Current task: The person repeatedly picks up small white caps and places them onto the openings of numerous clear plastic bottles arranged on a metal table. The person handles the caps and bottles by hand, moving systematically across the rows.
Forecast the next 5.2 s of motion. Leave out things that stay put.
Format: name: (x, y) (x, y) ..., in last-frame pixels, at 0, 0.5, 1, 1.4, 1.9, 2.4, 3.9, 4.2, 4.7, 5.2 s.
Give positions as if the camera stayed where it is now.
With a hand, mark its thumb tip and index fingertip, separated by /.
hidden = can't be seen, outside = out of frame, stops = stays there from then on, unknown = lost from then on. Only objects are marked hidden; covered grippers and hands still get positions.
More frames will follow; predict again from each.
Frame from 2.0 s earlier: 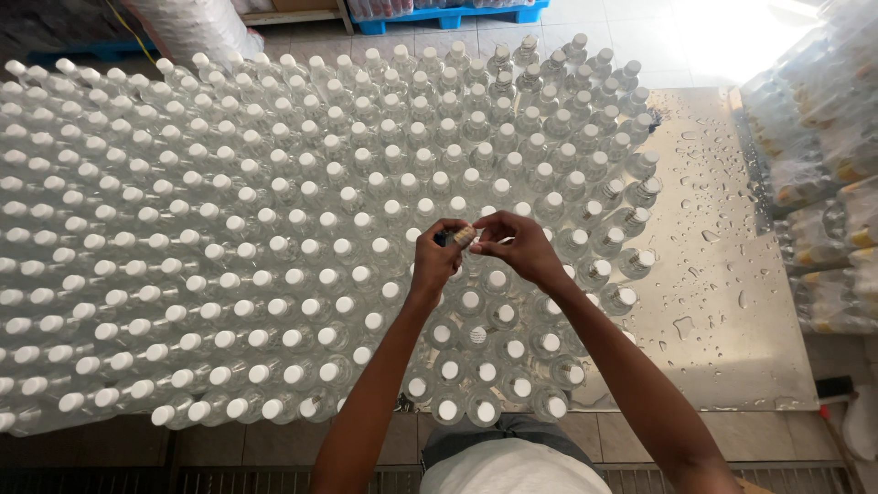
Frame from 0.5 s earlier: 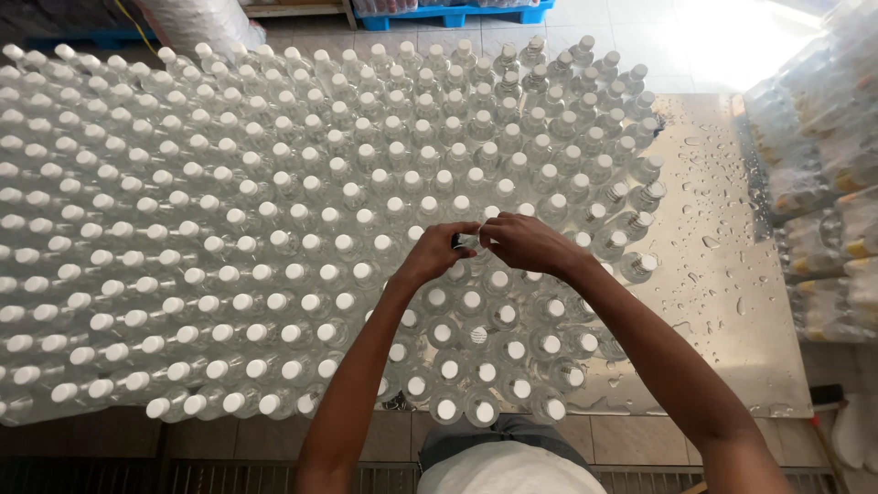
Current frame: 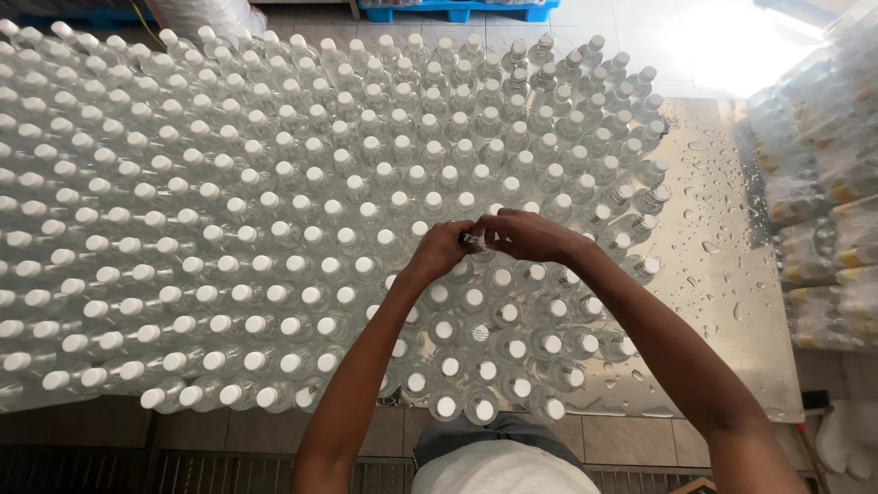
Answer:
dark bundle of plastic cap seals: (465, 239) (466, 240) (466, 240) (470, 245) (472, 248) (472, 242) (442, 245) (452, 311) (466, 320) (543, 318)
clear plastic cap seal: hidden hidden hidden hidden hidden hidden (468, 248) (467, 294) (483, 300) (583, 308)
left hand: (482, 249)/(481, 233) (477, 245)/(479, 232) (476, 248)/(481, 229) (476, 249)/(480, 225) (471, 251)/(475, 235) (478, 249)/(480, 227) (474, 245)/(466, 216) (466, 271)/(487, 278) (484, 291)/(500, 296) (577, 306)/(580, 311)
right hand: (494, 247)/(488, 240) (493, 251)/(489, 241) (490, 250)/(482, 239) (495, 257)/(483, 231) (493, 253)/(487, 231) (487, 254)/(479, 233) (468, 269)/(477, 245) (465, 305)/(470, 296) (487, 306)/(482, 297) (594, 309)/(589, 291)

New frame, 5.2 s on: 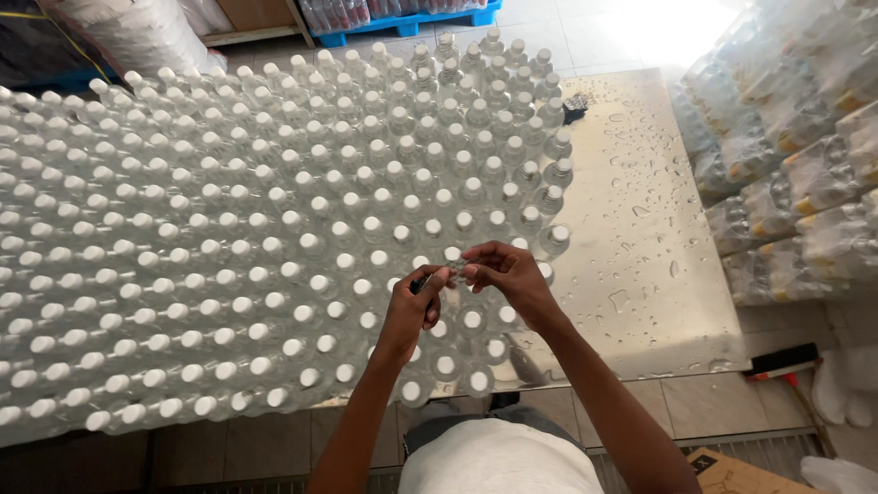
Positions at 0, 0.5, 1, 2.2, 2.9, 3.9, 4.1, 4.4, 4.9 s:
dark bundle of plastic cap seals: (418, 284) (469, 297) (450, 299) (307, 258) (334, 249) (395, 248) (396, 251) (396, 255) (408, 264)
clear plastic cap seal: (457, 270) (504, 282) (479, 291) (329, 259) (365, 246) (409, 251) (406, 254) (406, 258) (414, 262)
left hand: (446, 269)/(456, 274) (502, 279)/(498, 281) (496, 297)/(477, 288) (340, 256)/(331, 253) (361, 251)/(358, 246) (409, 256)/(414, 247) (405, 261)/(412, 248) (404, 270)/(413, 251) (408, 271)/(413, 256)
right hand: (466, 270)/(466, 255) (514, 281)/(508, 274) (485, 304)/(481, 281) (326, 266)/(325, 248) (363, 250)/(363, 241) (413, 253)/(419, 254) (413, 258)/(417, 262) (414, 264)/(420, 264) (416, 276)/(414, 257)

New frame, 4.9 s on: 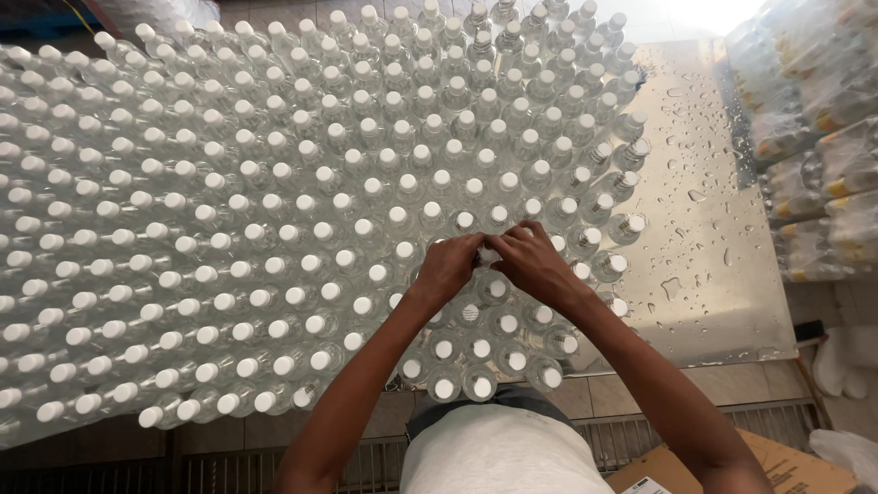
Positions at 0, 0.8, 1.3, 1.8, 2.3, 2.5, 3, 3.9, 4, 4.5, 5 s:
dark bundle of plastic cap seals: (479, 255) (477, 257) (476, 258) (475, 257) (432, 275) (421, 284) (402, 268) (419, 261) stops
left hand: (479, 263)/(484, 246) (476, 257)/(481, 246) (479, 264)/(480, 242) (477, 262)/(483, 228) (421, 227)/(467, 239) (413, 243)/(451, 251) (435, 260)/(438, 254) (454, 256)/(446, 260) (449, 253)/(448, 256) (449, 269)/(450, 255) (447, 254)/(445, 248)
right hand: (491, 269)/(492, 250) (490, 274)/(491, 251) (493, 269)/(492, 249) (487, 276)/(486, 248) (446, 274)/(454, 245) (434, 274)/(438, 258) (445, 278)/(444, 239) (458, 263)/(457, 240) (461, 260)/(459, 242) (461, 259)/(454, 249) (466, 255)/(460, 238)

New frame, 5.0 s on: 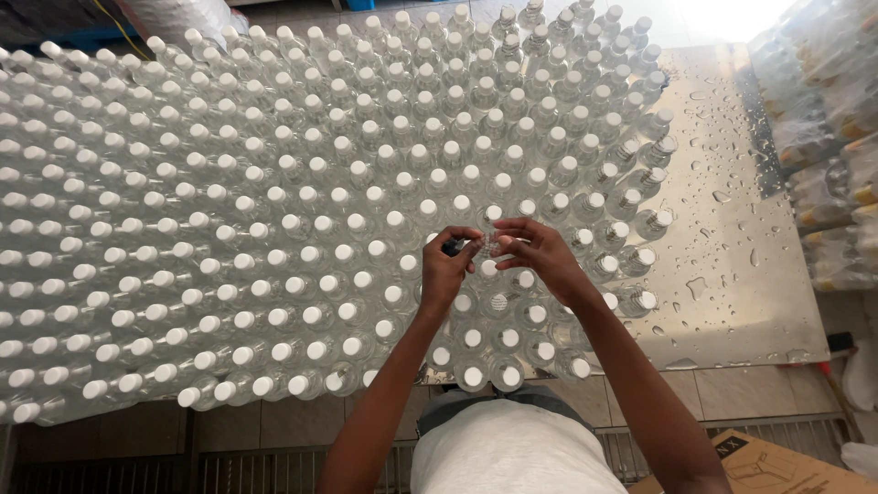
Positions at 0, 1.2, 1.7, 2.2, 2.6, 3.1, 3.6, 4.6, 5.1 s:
dark bundle of plastic cap seals: (451, 247) (475, 271) (477, 273) (479, 272) hidden hidden hidden (383, 275) (404, 265)
clear plastic cap seal: (487, 246) (487, 264) (485, 265) (488, 266) (487, 266) (487, 267) (484, 266) hidden hidden
left hand: (481, 240)/(478, 234) (482, 270)/(486, 257) (488, 279)/(486, 260) (480, 275)/(480, 265) (480, 280)/(477, 270) (480, 276)/(478, 266) (479, 271)/(480, 260) (409, 263)/(419, 255) (432, 256)/(434, 253)
right hand: (501, 238)/(494, 224) (499, 264)/(490, 259) (494, 262)/(485, 260) (497, 260)/(493, 262) (497, 262)/(489, 258) (493, 281)/(483, 249) (495, 287)/(481, 252) (433, 272)/(427, 250) (438, 258)/(430, 227)

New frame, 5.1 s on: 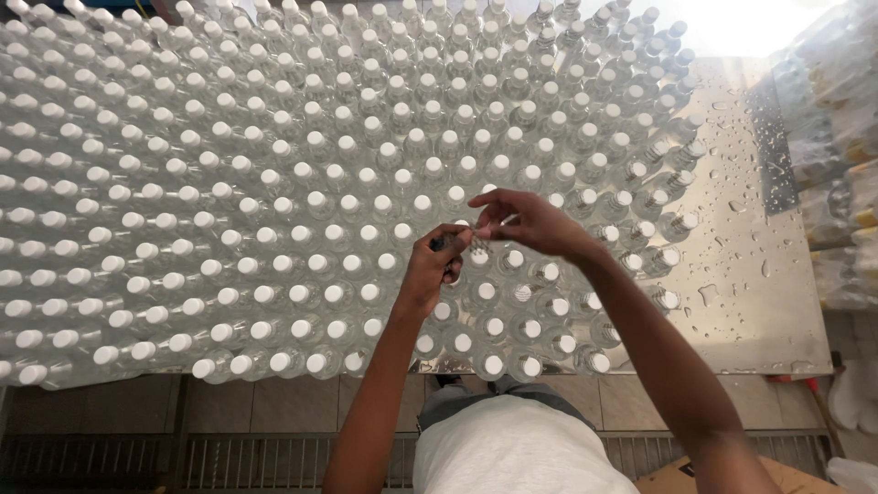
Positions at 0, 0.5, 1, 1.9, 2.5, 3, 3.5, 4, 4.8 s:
dark bundle of plastic cap seals: (440, 243) (454, 247) (443, 240) (446, 242) (452, 246) (452, 239) (459, 248) (465, 255) (469, 257)
left hand: (470, 236)/(470, 234) (486, 245)/(482, 238) (480, 243)/(467, 239) (479, 249)/(468, 242) (483, 256)/(478, 235) (474, 250)/(471, 238) (476, 260)/(474, 247) (473, 260)/(470, 250) (468, 257)/(471, 252)
right hand: (480, 237)/(471, 206) (488, 253)/(475, 224) (487, 248)/(474, 225) (488, 249)/(488, 245) (491, 248)/(492, 248) (486, 252)/(491, 247) (485, 258)/(486, 257) (490, 266)/(492, 260) (486, 266)/(480, 245)

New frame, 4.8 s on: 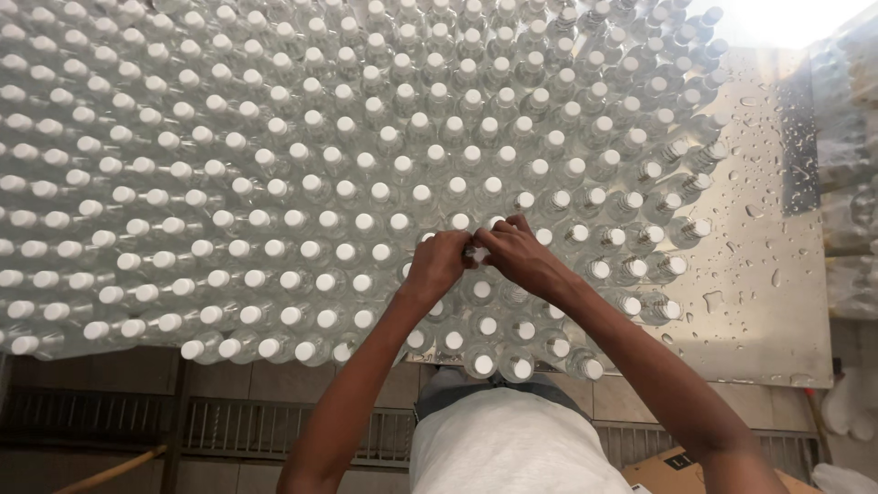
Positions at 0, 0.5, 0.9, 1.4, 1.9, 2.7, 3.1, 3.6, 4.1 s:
dark bundle of plastic cap seals: (468, 255) (467, 257) (449, 247) (427, 280) (424, 271) (427, 298) (391, 289) (357, 272) (358, 251)
clear plastic cap seal: hidden hidden hidden (436, 266) (463, 284) (465, 291) (436, 286) (393, 277) (391, 266)
left hand: (467, 255)/(470, 250) (468, 261)/(470, 251) (469, 256)/(464, 233) (419, 233)/(462, 244) (456, 280)/(457, 270) (467, 295)/(462, 288) (432, 290)/(418, 284) (390, 280)/(392, 270) (391, 265)/(387, 253)
right hand: (485, 265)/(480, 244) (486, 266)/(480, 247) (487, 276)/(481, 250) (441, 265)/(444, 257) (462, 280)/(456, 245) (472, 306)/(460, 275) (439, 305)/(432, 277) (400, 279)/(398, 273) (390, 277)/(391, 270)

